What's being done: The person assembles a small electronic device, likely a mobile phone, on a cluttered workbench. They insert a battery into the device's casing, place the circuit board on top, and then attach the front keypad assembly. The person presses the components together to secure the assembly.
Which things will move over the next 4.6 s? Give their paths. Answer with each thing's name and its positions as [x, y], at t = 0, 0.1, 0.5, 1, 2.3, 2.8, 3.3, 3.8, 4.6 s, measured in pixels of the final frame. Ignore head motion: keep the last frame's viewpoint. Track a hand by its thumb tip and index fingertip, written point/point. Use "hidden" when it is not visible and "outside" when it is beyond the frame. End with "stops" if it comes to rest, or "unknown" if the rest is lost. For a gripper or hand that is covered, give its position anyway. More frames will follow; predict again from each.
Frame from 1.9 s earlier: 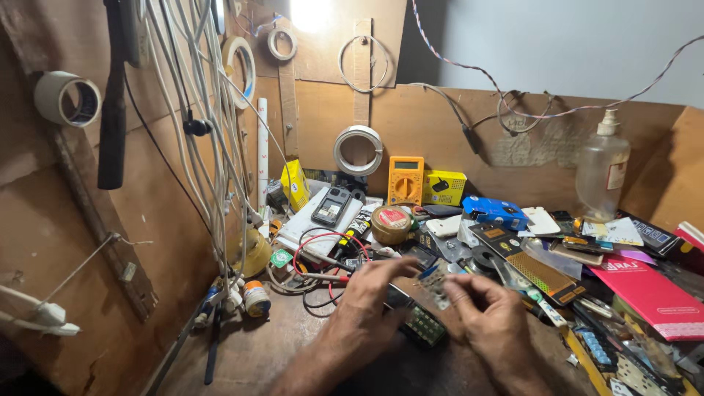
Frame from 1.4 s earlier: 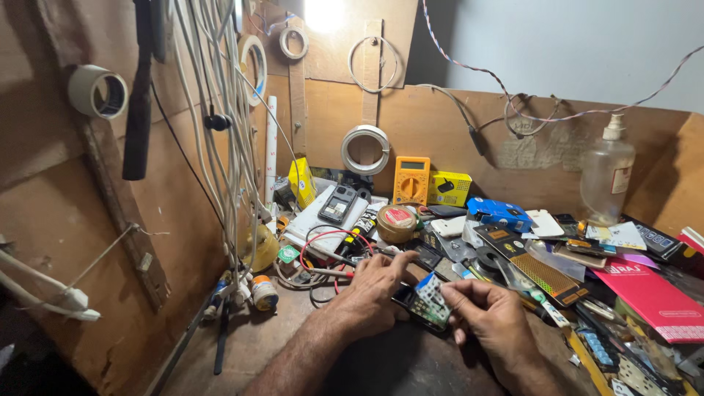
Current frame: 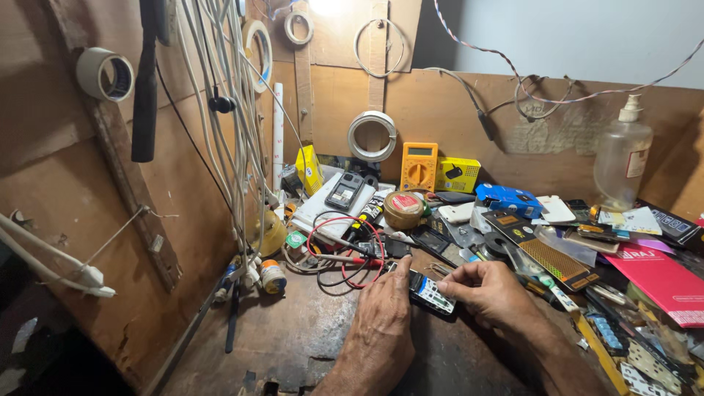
black phone body with circuit board: [424, 293] [423, 293] [417, 284] [421, 286] [423, 284] [424, 284] [428, 285] [451, 285] [451, 285]
left hand: [396, 311]/[405, 256] [395, 314]/[405, 257] [405, 323]/[425, 288] [413, 332]/[433, 300] [412, 328]/[433, 300] [412, 327]/[432, 299] [413, 324]/[434, 294] [432, 250]/[443, 234] [435, 257]/[438, 241]
right hand: [440, 286]/[442, 291] [440, 285]/[442, 291] [440, 288]/[443, 292] [440, 288]/[446, 289] [446, 289]/[453, 287] [447, 286]/[454, 287] [458, 268]/[464, 275] [496, 250]/[502, 258] [473, 267]/[484, 270]

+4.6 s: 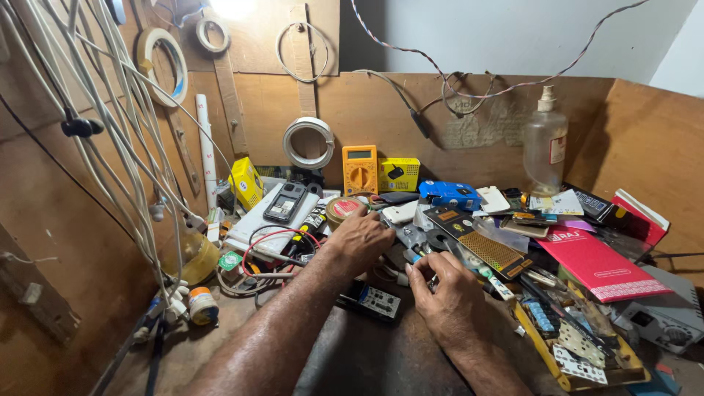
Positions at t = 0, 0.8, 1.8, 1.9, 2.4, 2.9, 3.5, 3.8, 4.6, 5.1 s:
black phone front cover with keypad: hidden hidden [377, 276] [379, 276] [399, 231] [400, 235] [389, 262] [402, 254] [404, 253] [417, 246]
left hand: [379, 260]/[380, 244] [383, 230]/[400, 224] [359, 250]/[357, 235] [360, 247]/[357, 233] [347, 247]/[348, 236] [361, 302]/[384, 268] [298, 277]/[299, 248] [353, 305]/[362, 280] [371, 331]/[376, 267] [397, 325]/[399, 255]
right hand: [409, 270]/[420, 271] [419, 278]/[434, 269] [376, 306]/[383, 260] [374, 303]/[381, 260] [406, 256]/[403, 244] [406, 258]/[408, 245] [381, 282]/[396, 262] [394, 271]/[415, 256] [398, 269]/[419, 258] [407, 258]/[434, 252]

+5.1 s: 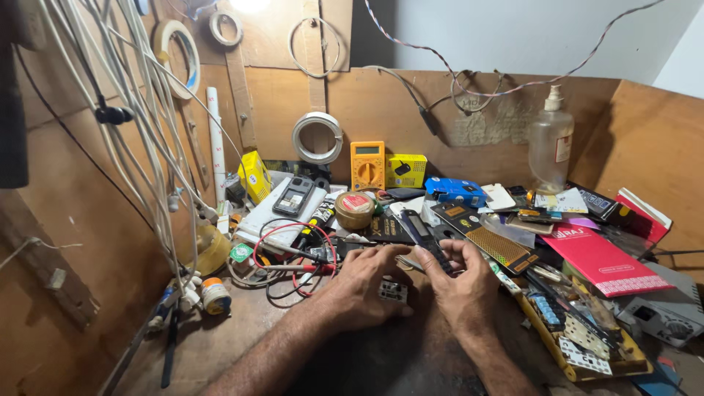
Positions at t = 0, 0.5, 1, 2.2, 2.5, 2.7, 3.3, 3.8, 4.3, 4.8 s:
left hand: [407, 315]/[410, 248] [400, 313]/[407, 248] [383, 307]/[389, 267] [388, 329]/[394, 290] [386, 322]/[395, 292] [385, 321]/[394, 293] [380, 319]/[395, 295] [381, 319]/[396, 297] [383, 323]/[398, 296] [384, 324]/[399, 298]

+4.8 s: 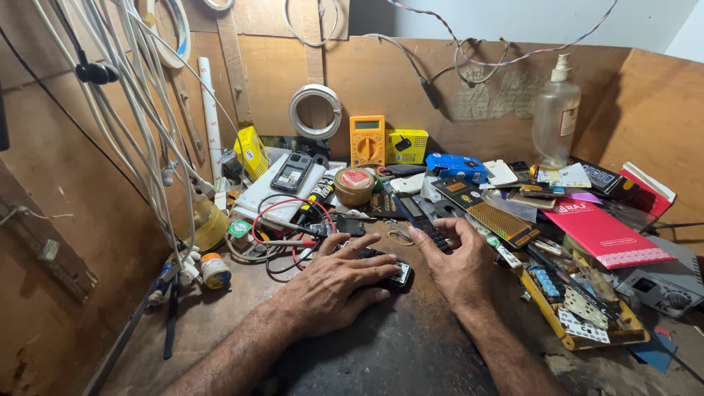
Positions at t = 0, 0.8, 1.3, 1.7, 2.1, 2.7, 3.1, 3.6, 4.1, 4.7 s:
black phone body with circuit board: [387, 272] [387, 272] [361, 272] [360, 273] [356, 274] [360, 272] [372, 265] [360, 261] [369, 253] [378, 247]
black phone front cover with keypad: [424, 223] [377, 245] [370, 259] [370, 260] [368, 262] [371, 261] [378, 258] [363, 253] [372, 242] [383, 240]
left hand: [384, 299]/[399, 273] [298, 210]/[305, 202] [315, 217]/[314, 206] [319, 221]/[316, 210] [321, 223]/[318, 214] [328, 235]/[328, 223] [342, 269]/[360, 244] [344, 261]/[347, 247] [353, 257]/[352, 237] [386, 251]/[387, 227]
right hand: [413, 233]/[437, 227] [377, 269]/[392, 234] [372, 282]/[384, 246] [371, 285]/[383, 249] [367, 287]/[378, 254] [366, 284]/[375, 248] [371, 277]/[376, 250] [386, 263]/[383, 256] [399, 251]/[393, 239] [395, 248]/[394, 230]

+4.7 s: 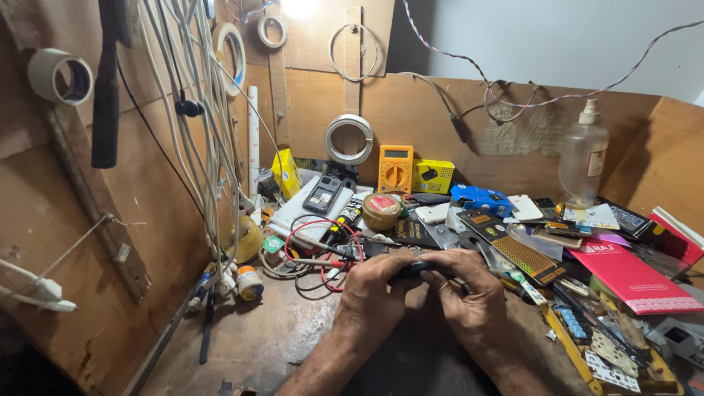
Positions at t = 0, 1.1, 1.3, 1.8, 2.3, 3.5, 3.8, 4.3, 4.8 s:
black phone body with circuit board: [414, 273] [418, 272] [419, 272] [404, 261] [405, 280] [405, 279] [406, 280] [400, 279] [414, 274]
left hand: [418, 277]/[420, 254] [416, 278]/[415, 255] [405, 273]/[410, 253] [394, 251]/[392, 246] [396, 269]/[394, 252] [383, 264]/[401, 259] [379, 256]/[399, 267] [384, 256]/[388, 245] [408, 279]/[416, 261]
right hand: [426, 275]/[426, 257] [435, 275]/[432, 264] [432, 278]/[429, 263] [405, 294]/[424, 241] [399, 297]/[409, 259] [391, 292]/[410, 268] [394, 295]/[413, 270] [406, 277]/[409, 259] [425, 282]/[426, 266]

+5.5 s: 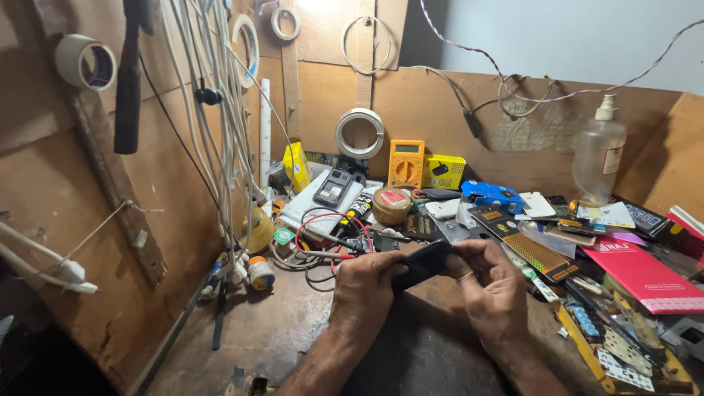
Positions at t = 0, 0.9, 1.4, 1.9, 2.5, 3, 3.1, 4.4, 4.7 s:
black phone body with circuit board: [421, 265] [422, 276] [419, 280] [417, 277] [413, 265] [351, 263] [343, 264] [441, 281] [426, 284]
left hand: [403, 263]/[405, 251] [392, 261]/[406, 266] [392, 261]/[404, 265] [391, 267]/[396, 255] [393, 262]/[391, 236] [335, 236]/[334, 227] [328, 236]/[330, 228] [431, 298]/[433, 271] [408, 289]/[409, 272]
right hand: [451, 262]/[453, 250] [445, 262]/[440, 263] [444, 263]/[438, 269] [426, 282]/[423, 264] [425, 283]/[429, 253] [533, 244]/[527, 250] [522, 244]/[515, 251] [472, 255]/[461, 260] [450, 265]/[445, 272]

